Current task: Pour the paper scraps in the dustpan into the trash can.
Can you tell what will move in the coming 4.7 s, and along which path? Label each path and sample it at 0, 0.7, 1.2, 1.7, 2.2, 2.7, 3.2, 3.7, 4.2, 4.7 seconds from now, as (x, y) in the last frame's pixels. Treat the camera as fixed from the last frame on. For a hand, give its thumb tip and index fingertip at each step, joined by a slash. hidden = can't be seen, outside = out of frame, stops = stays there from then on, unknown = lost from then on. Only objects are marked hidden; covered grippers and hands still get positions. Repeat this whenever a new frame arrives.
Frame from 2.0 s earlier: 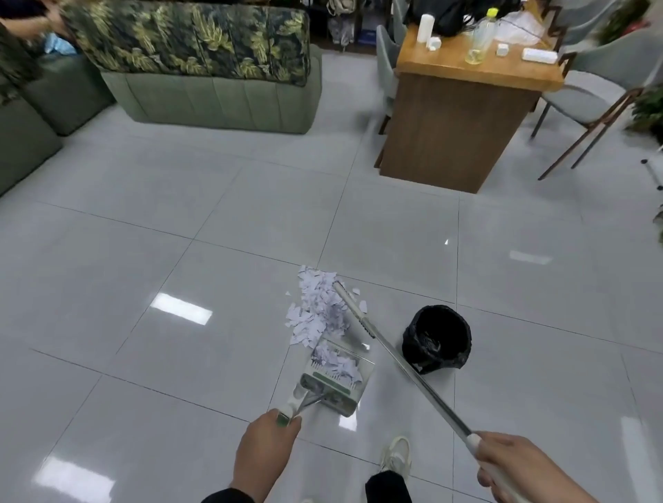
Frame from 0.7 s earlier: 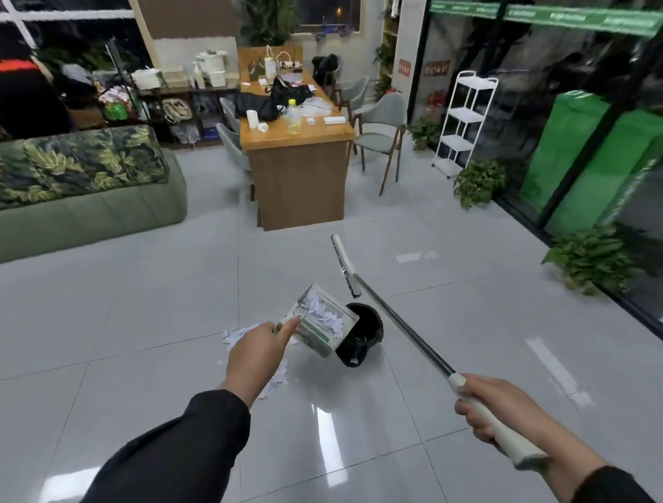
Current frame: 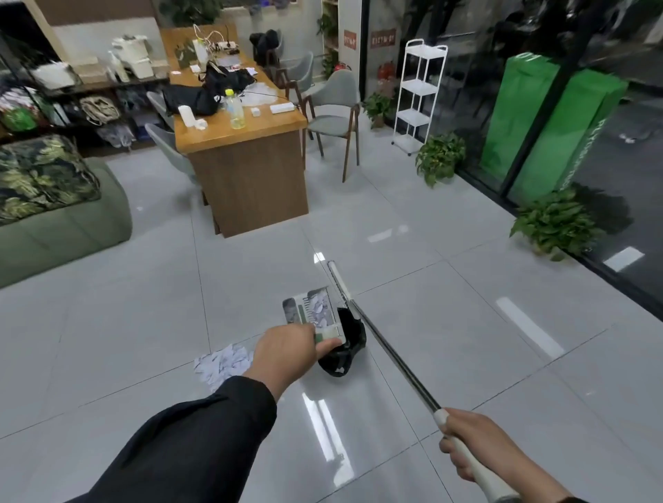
long-handled dustpan: (312, 317) (366, 312) (380, 300) (383, 296) (384, 301) (335, 353) outside (160, 488) (167, 430) (171, 427)
broom with metal handle: (396, 360) (442, 358) (461, 350) (464, 352) (460, 349) (396, 333) (293, 389) (253, 400) (241, 389) (241, 420)
white paper scraps: (318, 310) (384, 314) (397, 311) (231, 390) (231, 390) (231, 390) (231, 390) (231, 390) (157, 386) (143, 386)
left hand: (341, 340)/(307, 338) (406, 364)/(371, 369) (424, 386)/(396, 380) (436, 403)/(413, 395) (434, 383)/(402, 377) (295, 310)/(286, 352) outside outside (166, 434)/(163, 451) (167, 428)/(163, 445)
right hand: (445, 434)/(453, 436) (488, 420)/(498, 423) (504, 401)/(509, 403) (508, 409)/(505, 412) (507, 409)/(502, 408) (438, 385)/(436, 385) (333, 423)/(333, 424) (280, 430)/(277, 431) (267, 415)/(265, 417) (291, 453)/(282, 457)

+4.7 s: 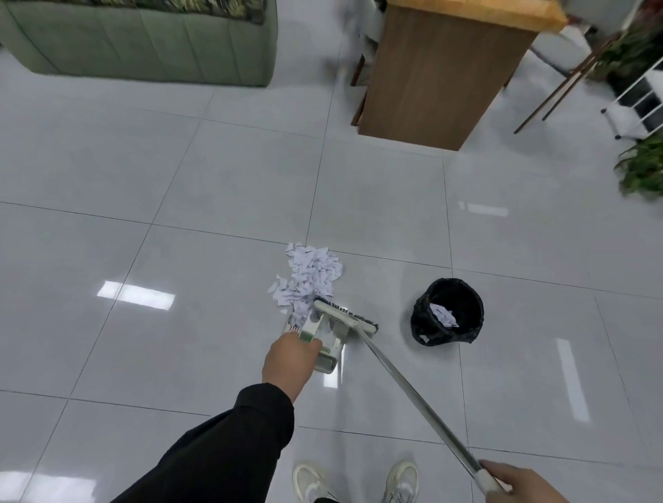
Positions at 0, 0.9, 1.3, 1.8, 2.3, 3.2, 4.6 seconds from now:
long-handled dustpan: (319, 342) (367, 389) (520, 379) outside outside outside outside
broom with metal handle: (409, 392) (502, 408) outside outside outside outside outside
white paper scraps: (307, 282) (358, 336) (521, 343) outside outside outside (309, 279)
left hand: (315, 341)/(307, 357) (326, 430)/(301, 480) (448, 442)/(407, 482) outside/(634, 482) outside outside outside
right hand: (483, 489)/(471, 488) (572, 487)/(576, 499) outside outside outside outside outside

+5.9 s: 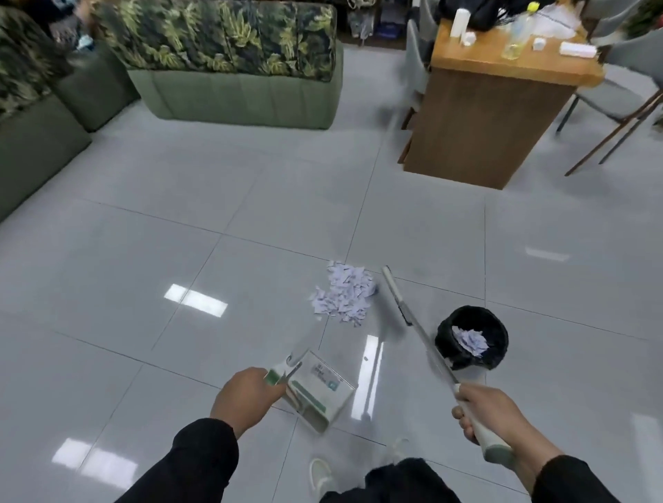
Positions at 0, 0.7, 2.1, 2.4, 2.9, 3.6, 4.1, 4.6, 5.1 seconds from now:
long-handled dustpan: (313, 389) (324, 292) (236, 218) (261, 215) (275, 228) (266, 228) (329, 280) (419, 270) (547, 327)
broom with metal handle: (433, 351) (401, 290) (298, 243) (300, 257) (275, 255) (303, 262) (410, 347) (519, 409) (646, 484)
white paper scraps: (344, 292) (344, 292) (344, 292) (291, 212) (291, 195) (277, 222) (340, 267) (438, 261) (575, 331)
left hand: (280, 382)/(262, 398) (297, 280)/(271, 297) (232, 211)/(219, 216) (262, 209)/(252, 215) (280, 221)/(272, 223) (251, 232)/(225, 238) (292, 263)/(270, 285) (393, 275)/(355, 285) (522, 415)/(468, 372)
right hand: (457, 400)/(455, 403) (405, 313)/(404, 316) (282, 266)/(280, 267) (280, 283)/(279, 281) (262, 282)/(256, 287) (295, 302)/(288, 310) (416, 424)/(411, 433) outside outside

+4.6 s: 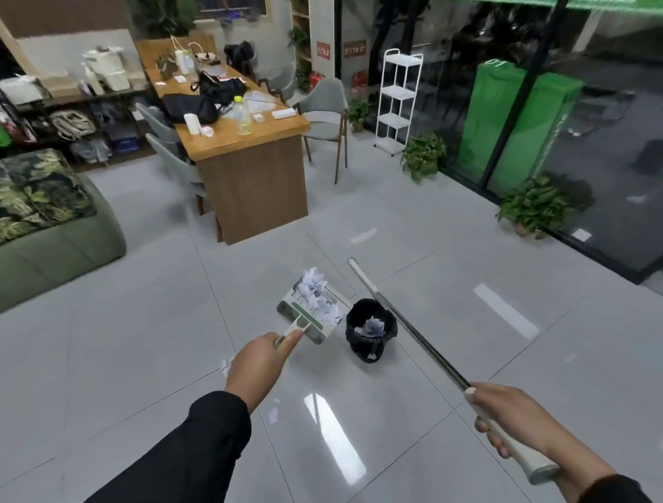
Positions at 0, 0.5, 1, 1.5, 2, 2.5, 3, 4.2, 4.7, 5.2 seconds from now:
long-handled dustpan: (310, 311) (399, 285) (417, 283) (433, 282) (439, 280) (447, 280) (402, 317) (258, 296) (240, 298) (228, 297)
broom with metal handle: (424, 342) (492, 324) (516, 307) (512, 305) (520, 306) (532, 308) (509, 290) (312, 276) (316, 269) (290, 297)
white paper scraps: (316, 296) (410, 276) (433, 289) (449, 298) (249, 364) stops
left hand: (297, 329)/(275, 361) (428, 344)/(388, 349) (468, 360)/(429, 356) (488, 379)/(458, 371) (492, 377)/(468, 371) (494, 363)/(456, 351) (350, 268)/(340, 310) (232, 296)/(219, 311) (212, 294)/(199, 311) (200, 296)/(187, 314)
right hand: (469, 402)/(477, 412) (530, 369)/(539, 377) (557, 355)/(572, 360) (555, 356)/(557, 363) (564, 359)/(560, 364) (567, 360)/(573, 366) (530, 326)/(531, 328) (320, 286)/(322, 289) (320, 290)/(315, 291) (297, 319)/(298, 321)

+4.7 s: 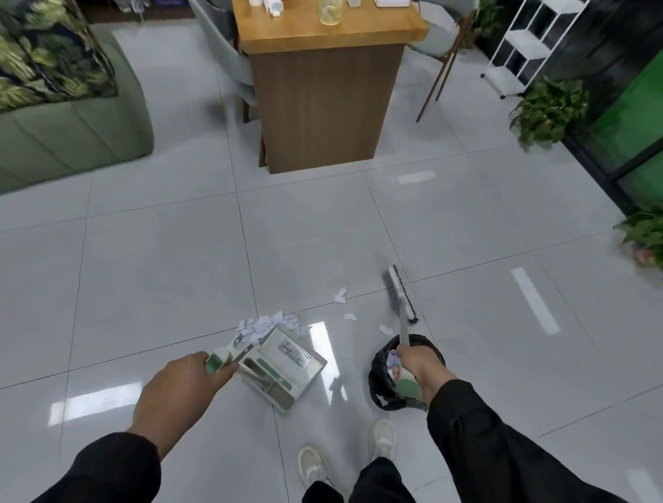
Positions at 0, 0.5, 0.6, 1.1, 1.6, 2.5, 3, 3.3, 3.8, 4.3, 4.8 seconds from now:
long-handled dustpan: (280, 367) (261, 365) (254, 364) (265, 363) (307, 345) (276, 419) outside outside outside outside (131, 501)
broom with metal handle: (403, 322) (352, 358) (355, 361) (401, 298) (409, 310) (393, 333) (309, 435) outside outside outside (252, 379)
white paper scraps: (269, 326) (269, 326) (269, 326) (269, 326) (269, 326) (269, 326) (242, 380) (217, 399) (217, 399) (149, 447) (151, 416)
left hand: (236, 354)/(210, 382) (214, 357)/(188, 390) (214, 355)/(188, 387) (213, 366)/(189, 402) (250, 375)/(232, 413) (199, 456)/outside outside outside outside outside (102, 488)/outside
right hand: (400, 360)/(394, 362) (359, 408)/(358, 409) (369, 406)/(369, 408) (415, 338)/(412, 342) (419, 350)/(418, 354) (410, 372)/(412, 375) (338, 477)/(341, 475) outside outside outside (285, 412)/(283, 415)

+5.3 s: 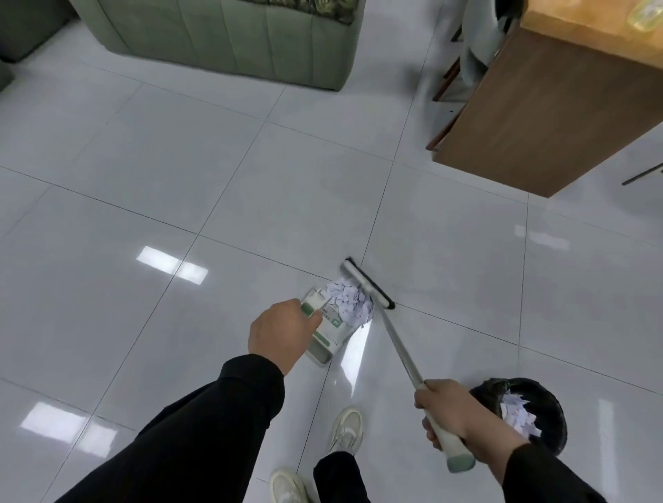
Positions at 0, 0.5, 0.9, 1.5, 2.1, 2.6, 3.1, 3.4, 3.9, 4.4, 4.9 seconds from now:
long-handled dustpan: (325, 328) (337, 323) (308, 361) (277, 457) (217, 481) (198, 471) outside outside outside hidden outside
broom with metal handle: (401, 351) (422, 372) (466, 384) outside (350, 502) outside outside outside outside hidden outside
white paper scraps: (348, 301) (347, 318) (320, 352) (291, 445) (223, 457) (214, 444) (233, 489) outside outside outside outside
left hand: (317, 307)/(300, 326) (318, 304)/(298, 325) (261, 347)/(233, 375) (256, 439)/(228, 463) (186, 468)/(169, 498) (161, 469)/(138, 489) outside outside outside outside outside
right hand: (423, 407)/(421, 410) (490, 479)/(477, 463) (511, 465)/(511, 471) outside outside outside outside outside outside unknown

